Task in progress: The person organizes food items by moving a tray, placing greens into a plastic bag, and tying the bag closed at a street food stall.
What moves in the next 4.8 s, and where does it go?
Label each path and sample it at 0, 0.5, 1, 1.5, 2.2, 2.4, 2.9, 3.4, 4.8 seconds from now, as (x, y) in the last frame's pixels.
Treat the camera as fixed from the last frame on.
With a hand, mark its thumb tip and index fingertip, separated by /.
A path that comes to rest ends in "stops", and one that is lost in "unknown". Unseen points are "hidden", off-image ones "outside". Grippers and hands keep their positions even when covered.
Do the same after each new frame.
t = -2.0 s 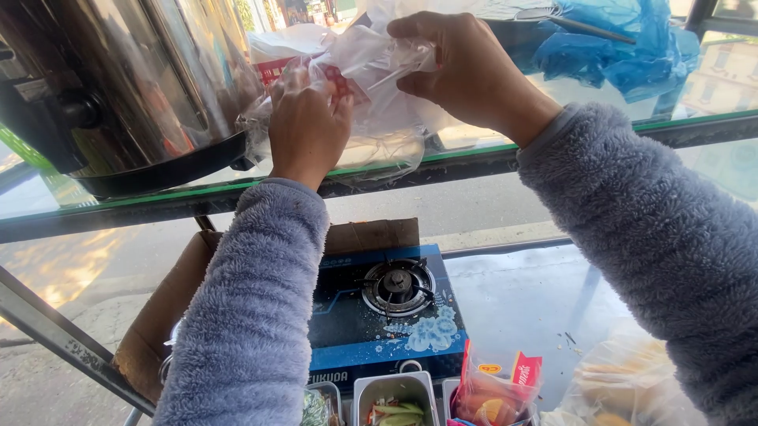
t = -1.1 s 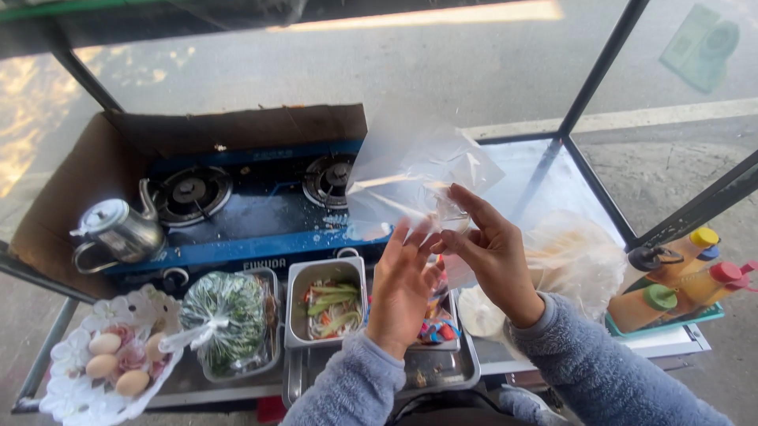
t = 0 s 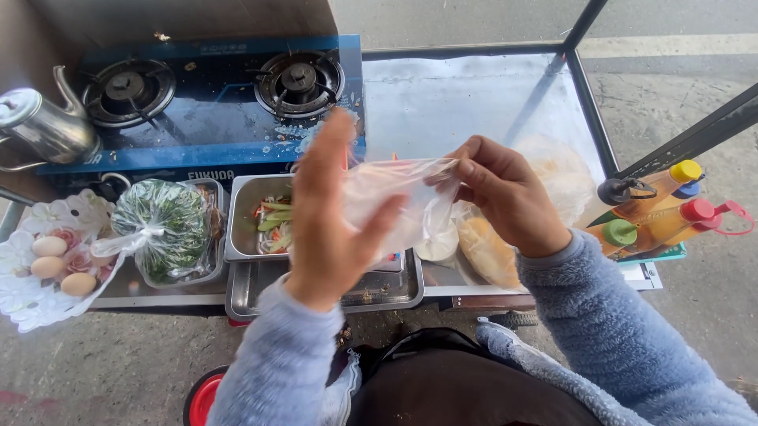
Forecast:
clear plastic carrier bag: (400, 204) (385, 208) (434, 186) (457, 258) (427, 257) (432, 262) (443, 255) (452, 252) (423, 294)
small tied pouch of creamy white liquid: (437, 240) (423, 253) (525, 299) (465, 236) (429, 249) (435, 254) (439, 252) (448, 254) (422, 300)
left hand: (402, 192)/(346, 120) (328, 207)/(317, 152) (387, 187)/(370, 142) (435, 305)/(426, 262) (410, 284)/(424, 273) (439, 314)/(452, 306) (418, 290)/(417, 293) (422, 228)/(426, 235) (409, 275)/(418, 271)
right hand: (461, 164)/(460, 180) (418, 251)/(431, 248) (549, 234)/(541, 242) (475, 225)/(474, 229) (437, 263)/(440, 256) (436, 258)/(442, 247) (473, 247)/(478, 246) (489, 216)/(487, 224) (427, 275)/(406, 258)

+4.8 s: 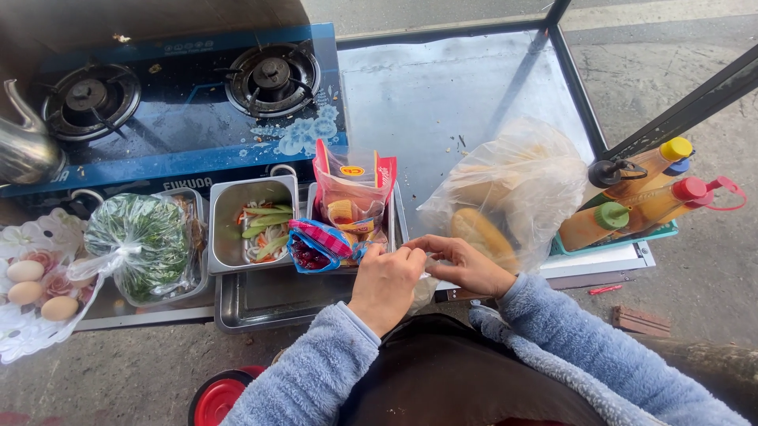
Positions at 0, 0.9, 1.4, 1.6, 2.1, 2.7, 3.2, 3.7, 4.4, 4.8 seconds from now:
small tied pouch of creamy white liquid: (420, 295) (424, 296) (437, 299) stops
left hand: (405, 269)/(415, 265) (413, 271)/(407, 292) (428, 272)/(423, 293) (428, 273)/(423, 293) (425, 271)/(423, 291) (424, 280)/(419, 292) (428, 276)/(422, 292) stops
right hand: (424, 269)/(402, 253) (424, 277)/(423, 267) (420, 276)/(423, 266) (420, 274)/(424, 265) (419, 268)/(421, 265) (432, 273)/(440, 270) (428, 271)/(430, 272) (429, 271)/(431, 270) (430, 273)/(432, 277) (433, 274)/(435, 279)

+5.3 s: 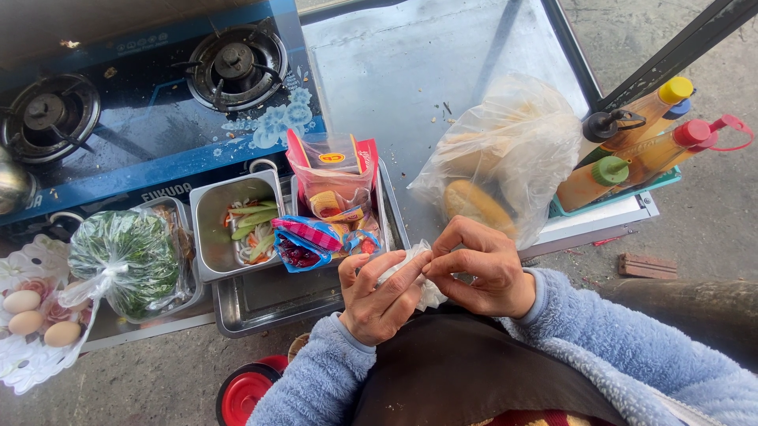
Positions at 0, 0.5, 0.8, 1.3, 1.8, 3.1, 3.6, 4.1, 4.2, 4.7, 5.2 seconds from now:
clear plastic carrier bag: (424, 278) (426, 277) (433, 278) (445, 263) (451, 235) (457, 236) (457, 235) (450, 240) (446, 239) (443, 247) (444, 238)
small tied pouch of creamy white liquid: (430, 292) (432, 291) (436, 287) (445, 272) (451, 244) (456, 252) (455, 253) (447, 252) (444, 249) (439, 255) (441, 246)
left hand: (421, 270)/(417, 289) (424, 269)/(418, 288) (418, 267)/(416, 287) (439, 236)/(434, 250) (437, 232)/(430, 240) (454, 212)/(448, 218) (443, 202)/(443, 218) (442, 217)/(431, 223) (434, 212)/(439, 213) (442, 218)/(453, 218) (437, 204)/(441, 207)
right hand: (425, 268)/(430, 276) (426, 265)/(430, 273) (435, 253)/(439, 234) (441, 235)/(454, 244) (480, 206)/(483, 213) (459, 231)/(465, 234) (462, 224)/(468, 228) (464, 218)/(464, 215) (467, 214)/(461, 216) (439, 215)/(437, 220) (457, 198)/(449, 202)

